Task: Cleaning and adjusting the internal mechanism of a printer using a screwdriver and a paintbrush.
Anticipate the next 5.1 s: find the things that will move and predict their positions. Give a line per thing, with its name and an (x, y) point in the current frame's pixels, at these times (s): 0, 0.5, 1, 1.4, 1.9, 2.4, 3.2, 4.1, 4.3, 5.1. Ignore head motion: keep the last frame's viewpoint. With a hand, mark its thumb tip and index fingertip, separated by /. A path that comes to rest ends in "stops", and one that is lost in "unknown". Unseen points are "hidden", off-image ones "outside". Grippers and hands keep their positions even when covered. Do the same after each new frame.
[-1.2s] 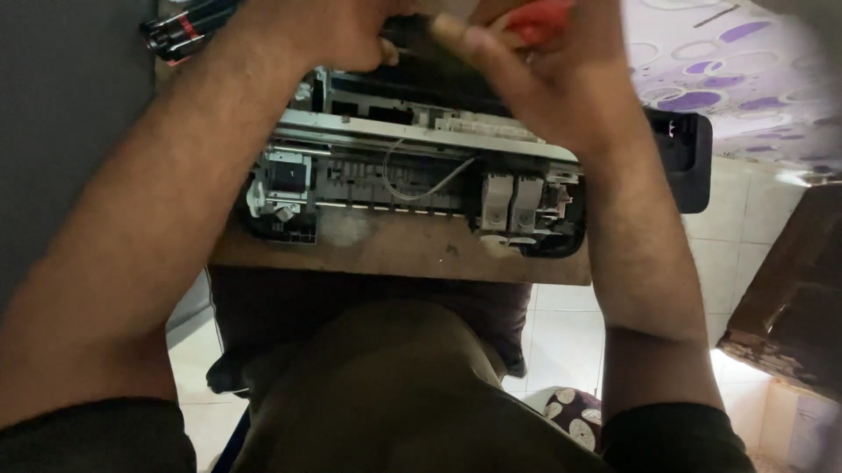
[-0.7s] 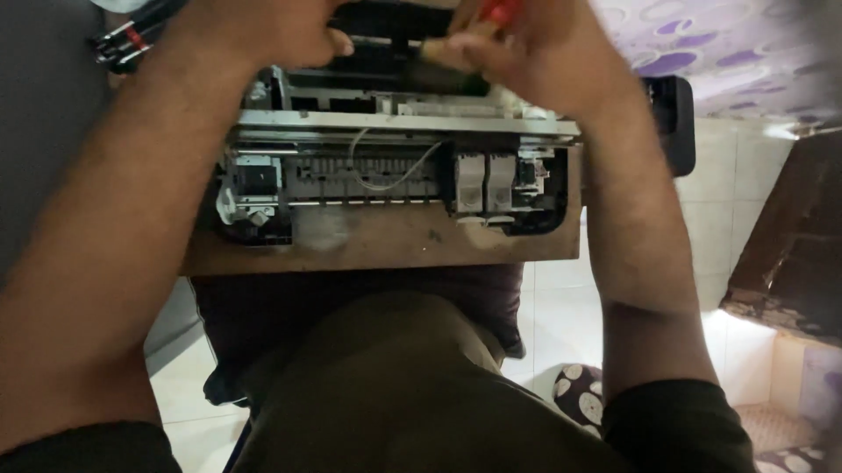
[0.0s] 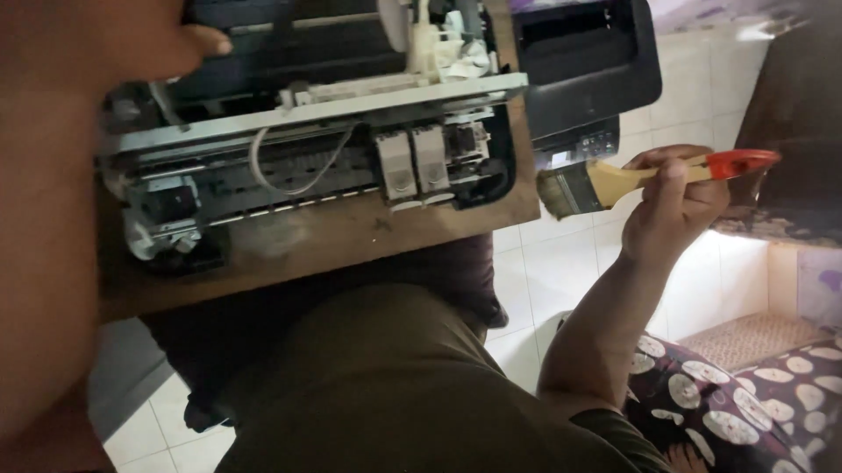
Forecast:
paintbrush with red-tipped wooden handle: (642, 176) (633, 150) (538, 154) (564, 147) (595, 144) (626, 163) (608, 196) (422, 236) (369, 256) (417, 242)
printer carriage with two grey cartridge holders: (412, 163) (420, 147) (412, 151) (412, 151) (411, 152) (414, 162) (492, 145) (339, 181) (279, 194) (253, 204)
left hand: (213, 37)/(172, 36) (446, 223)/(464, 181) (432, 233)/(458, 184) (427, 240)/(458, 185) (426, 241)/(457, 184) (396, 213)/(385, 166) (482, 221)/(482, 163) (86, 227)/(84, 174) (67, 236)/(62, 190) (389, 289)/(371, 223)
right hand: (674, 161)/(652, 163) (660, 122)/(668, 124) (526, 139)/(538, 148) (553, 125)/(564, 139) (583, 123)/(593, 144) (633, 140)/(651, 156) (597, 164)/(585, 150) (394, 248)/(437, 267) (340, 270)/(387, 277) (386, 239)/(373, 215)

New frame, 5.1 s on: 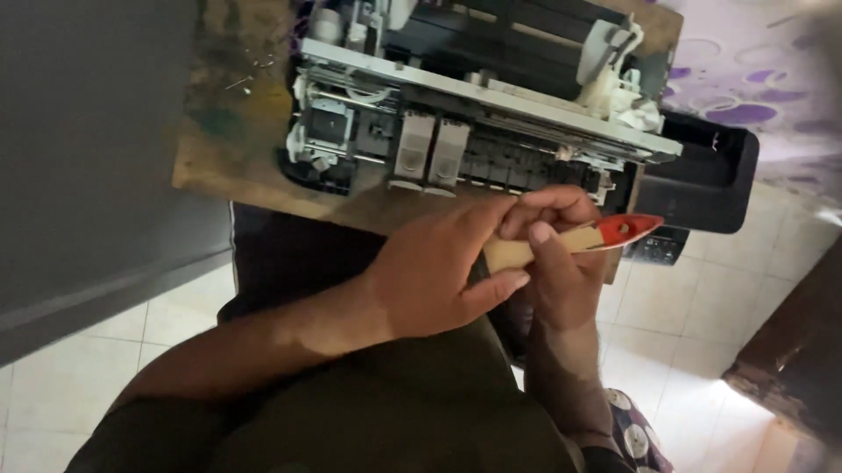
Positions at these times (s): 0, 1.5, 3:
paintbrush with red-tipped wooden handle: (559, 243) (499, 188) (728, 295)
printer carriage with two grey cartridge holders: (432, 151) (432, 151) (530, 175)
left hand: (516, 273)/(517, 211) (348, 169)/(353, 75) (494, 257)/(508, 164)
right hand: (534, 229)/(525, 205) (515, 185)/(519, 189) (777, 291)/(779, 311)

